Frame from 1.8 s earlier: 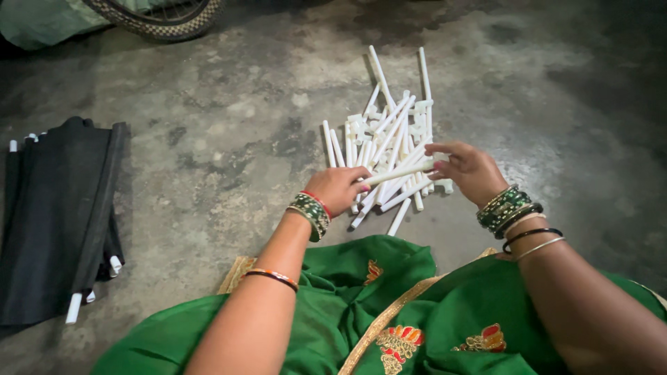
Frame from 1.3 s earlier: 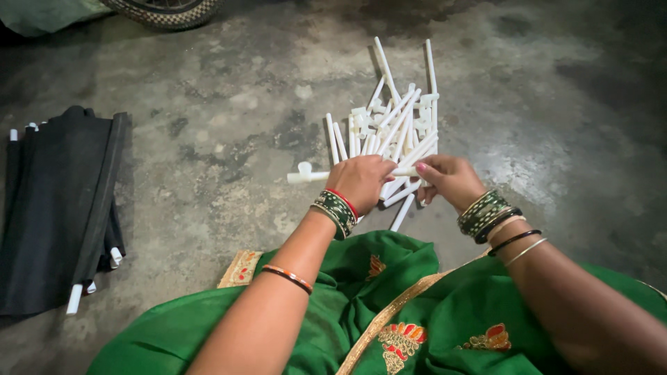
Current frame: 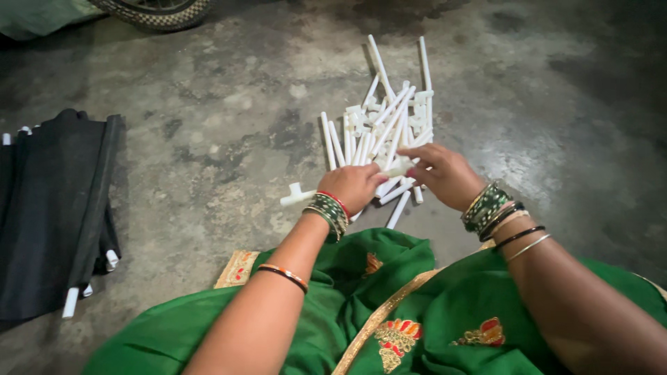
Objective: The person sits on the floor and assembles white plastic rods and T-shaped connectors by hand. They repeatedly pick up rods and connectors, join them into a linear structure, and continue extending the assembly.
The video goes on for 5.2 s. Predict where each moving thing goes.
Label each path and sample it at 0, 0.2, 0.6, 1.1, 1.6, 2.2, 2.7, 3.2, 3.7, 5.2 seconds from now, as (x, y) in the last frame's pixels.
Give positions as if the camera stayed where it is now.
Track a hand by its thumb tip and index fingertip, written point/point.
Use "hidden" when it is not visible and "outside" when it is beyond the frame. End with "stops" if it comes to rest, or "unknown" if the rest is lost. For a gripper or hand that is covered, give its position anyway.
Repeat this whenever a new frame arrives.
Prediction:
white plastic rod with T-connector end: (344, 185) (347, 186) (356, 190) (351, 186) (358, 188) (362, 190) (366, 189) (363, 189) (367, 188) (372, 193)
white plastic T-connector: (400, 167) (404, 167) (417, 182) (410, 170) (414, 172) (421, 180) (413, 161) (425, 179) (416, 161) (422, 160)
left hand: (386, 175)/(375, 178) (391, 177)/(379, 178) (402, 185)/(386, 186) (397, 179)/(380, 180) (395, 182)/(383, 183) (397, 185)/(381, 186) (392, 174)/(390, 190) (400, 185)/(382, 188) (396, 178)/(388, 181) (406, 181)/(396, 181)
right hand: (412, 172)/(401, 152) (409, 167)/(397, 152) (416, 161)/(418, 188) (415, 173)/(408, 167) (417, 165)/(410, 166) (422, 166)/(416, 180) (418, 157)/(408, 152) (428, 157)/(423, 173) (421, 150)/(415, 158) (422, 160)/(428, 153)

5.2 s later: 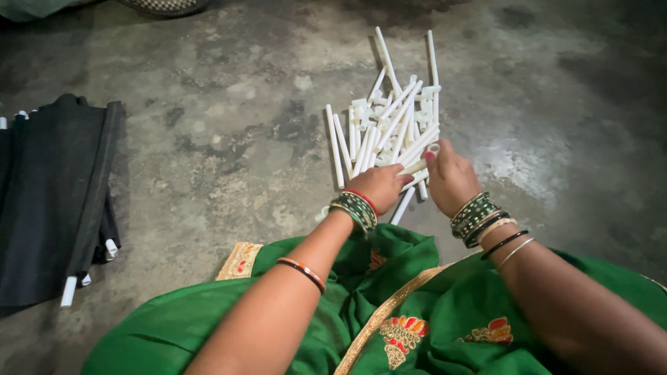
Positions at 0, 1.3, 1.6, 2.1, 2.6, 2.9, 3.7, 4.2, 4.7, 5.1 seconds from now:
white plastic rod with T-connector end: (377, 187) (376, 193) (370, 195) (369, 186) (372, 190) (364, 186) (368, 186) (370, 191) (365, 184) (364, 188)
white plastic T-connector: (429, 155) (420, 158) (427, 190) (425, 157) (416, 159) (421, 169) (426, 173) (415, 163) (422, 168) (418, 163)
left hand: (412, 176)/(401, 176) (407, 174)/(403, 188) (412, 192)/(397, 193) (408, 173)/(398, 178) (400, 177)/(395, 188) (402, 178)/(393, 180) (400, 184)/(389, 184) (403, 178)/(401, 186) (405, 180)/(395, 179) (408, 177)/(396, 183)
right hand: (430, 155)/(436, 149) (421, 163)/(424, 156) (414, 184)/(424, 184) (423, 159)/(429, 155) (418, 161)/(413, 164) (426, 152)/(417, 165) (433, 157)/(424, 171) (419, 158)/(415, 163) (429, 154)/(419, 168) (422, 153)/(417, 163)

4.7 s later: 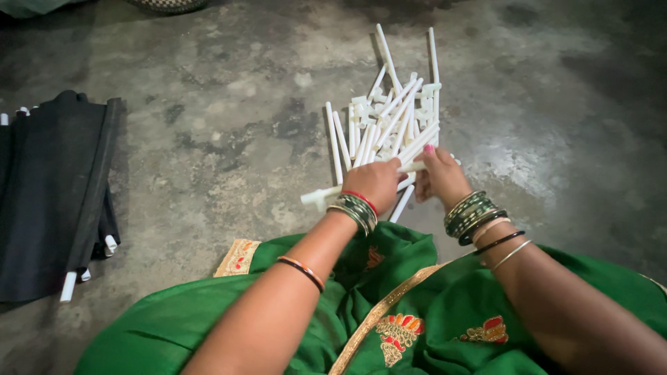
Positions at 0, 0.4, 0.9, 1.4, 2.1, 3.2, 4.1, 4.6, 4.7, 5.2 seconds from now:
white plastic rod with T-connector end: (365, 181) (364, 184) (365, 184) (366, 187) (370, 172) (360, 180) (347, 188) stops
white plastic T-connector: (422, 165) (418, 160) (417, 167) (423, 177) (419, 138) (416, 169) (389, 154) stops
plain white plastic rod: hidden hidden hidden hidden hidden hidden hidden (421, 185) (423, 189) (435, 175)
left hand: (405, 177)/(395, 176) (408, 174)/(396, 180) (401, 175)/(393, 175) (400, 185)/(391, 183) (396, 160)/(385, 162) (403, 178)/(385, 179) (377, 173)/(373, 164) (379, 178)/(376, 171) (380, 179)/(378, 170) (379, 177)/(380, 165)
right hand: (430, 151)/(419, 165) (422, 150)/(417, 159) (421, 155)/(411, 165) (430, 155)/(421, 169) (429, 142)/(435, 139) (419, 163)/(421, 157) (416, 183)/(420, 180) (415, 199)/(423, 209) (419, 197)/(428, 208) (429, 173)/(433, 187)

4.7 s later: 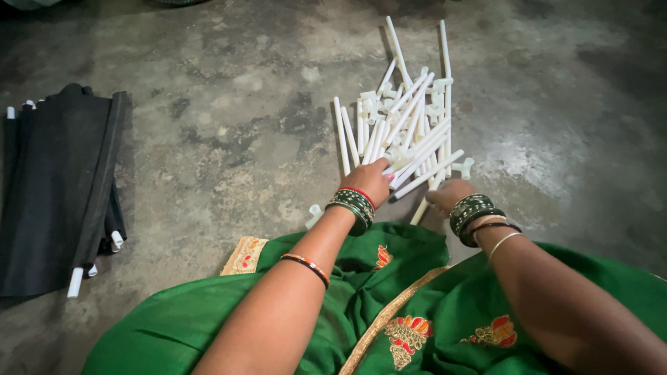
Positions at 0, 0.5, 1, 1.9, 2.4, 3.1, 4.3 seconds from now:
white plastic rod with T-connector end: (357, 189) (357, 189) (359, 182) (358, 183) (357, 183) (342, 180) (338, 181)
white plastic T-connector: (399, 157) (399, 156) (406, 151) (402, 156) (403, 159) (395, 163) (398, 180)
plain white plastic rod: (432, 187) (445, 174) (476, 137) (469, 133) (466, 132) (456, 147) (460, 182)
left hand: (390, 177)/(387, 168) (389, 175)/(389, 162) (401, 169)/(392, 159) (404, 168)/(392, 158) (406, 168)/(398, 165) (390, 170)/(384, 167) (388, 181)/(382, 183)
right hand: (428, 196)/(437, 207) (439, 171)/(443, 186) (481, 131)/(473, 135) (465, 127)/(463, 133) (461, 129)/(460, 134) (426, 162)/(425, 153) (425, 181)/(426, 175)

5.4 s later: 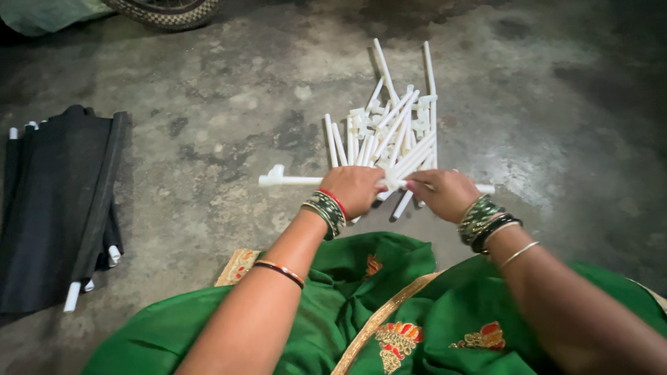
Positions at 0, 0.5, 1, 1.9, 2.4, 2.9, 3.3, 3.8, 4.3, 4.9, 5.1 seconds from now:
white plastic rod with T-connector end: (333, 181) (331, 186) (336, 187) (344, 176) (346, 181) (350, 187) (342, 198) (327, 201) (329, 188) (322, 185) (322, 180)
white plastic T-connector: (392, 182) (389, 181) (395, 189) (396, 181) (394, 180) (399, 188) (391, 193) (378, 187) (385, 185) (377, 180) (375, 175)
plain white plastic rod: (448, 187) (450, 181) (443, 195) (463, 190) (465, 183) (466, 192) (456, 192) (437, 176) (443, 189) (432, 180) (434, 177)
left hand: (384, 187)/(379, 184) (383, 186)/(377, 185) (389, 195)/(381, 193) (385, 185)/(371, 184) (385, 189)/(375, 181) (390, 188)/(380, 191) (396, 197)/(389, 183) (385, 196)/(369, 196) (388, 193)/(371, 187) (389, 190)/(382, 159) (388, 186)/(372, 156)
right hand: (410, 183)/(410, 178) (407, 183)/(405, 178) (411, 194)/(409, 189) (411, 178)/(425, 192) (406, 180)/(425, 189) (416, 180)/(426, 196) (404, 190)/(414, 199) (409, 186)/(413, 181) (413, 189)/(417, 187) (400, 185)/(404, 179) (402, 181)/(407, 176)

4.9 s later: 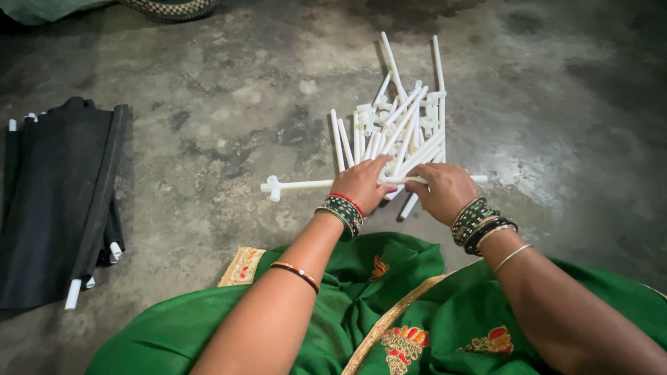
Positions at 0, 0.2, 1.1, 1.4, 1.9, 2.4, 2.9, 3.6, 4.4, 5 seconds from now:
white plastic rod with T-connector end: (328, 183) (328, 178) (365, 150) (371, 141) (405, 166) (410, 175) (403, 168) (399, 170) (405, 169) (357, 141)
white plastic T-connector: (385, 179) (382, 174) (420, 167) (433, 173) hidden hidden hidden hidden hidden (416, 173)
plain white plastic rod: (442, 179) (444, 177) (472, 191) (485, 196) hidden hidden hidden hidden (502, 232) hidden
left hand: (396, 189)/(389, 158) (396, 185)/(380, 154) (322, 140)/(305, 111) (317, 126)/(310, 103) (366, 149)/(362, 142) (370, 147)/(376, 129) (366, 137)/(359, 141) (365, 136)/(360, 140) (363, 137)/(358, 138) (337, 137)/(339, 134)
right hand: (408, 184)/(412, 178) (411, 180)/(415, 175) (412, 177)/(430, 161) (422, 178)/(434, 184) (413, 180)/(413, 164) (406, 182)/(412, 186) (401, 176)/(412, 173) (397, 181)/(409, 180) (404, 178)/(414, 171) (413, 174)/(409, 175)

